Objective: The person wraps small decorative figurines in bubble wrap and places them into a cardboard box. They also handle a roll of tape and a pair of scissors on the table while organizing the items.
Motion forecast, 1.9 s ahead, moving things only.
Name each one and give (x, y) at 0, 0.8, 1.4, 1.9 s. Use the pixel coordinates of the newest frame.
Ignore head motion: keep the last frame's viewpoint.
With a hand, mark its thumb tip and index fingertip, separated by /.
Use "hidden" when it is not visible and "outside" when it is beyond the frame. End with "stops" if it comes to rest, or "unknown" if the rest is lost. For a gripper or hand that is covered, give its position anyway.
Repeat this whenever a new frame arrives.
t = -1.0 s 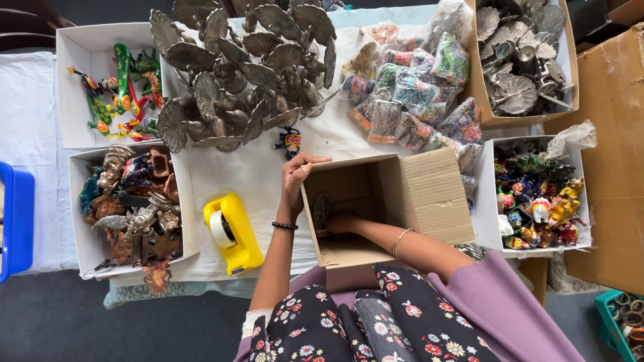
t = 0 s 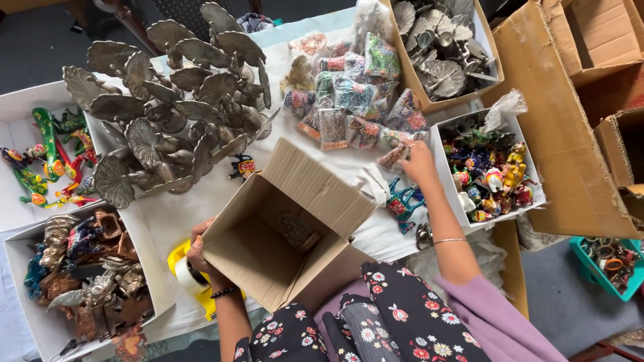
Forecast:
small open cardboard box: (282, 233) (312, 224) (295, 222) (298, 221)
bubble-wrapped reddish figurine: (394, 158) (445, 102) (280, 214) (274, 211)
left hand: (200, 243)/(211, 226) (232, 210)/(248, 196) (224, 202)/(242, 190) (222, 200)/(241, 188)
right hand: (403, 158)/(405, 139) (476, 97)/(459, 89) (259, 211)/(259, 205) (282, 204)/(276, 195)

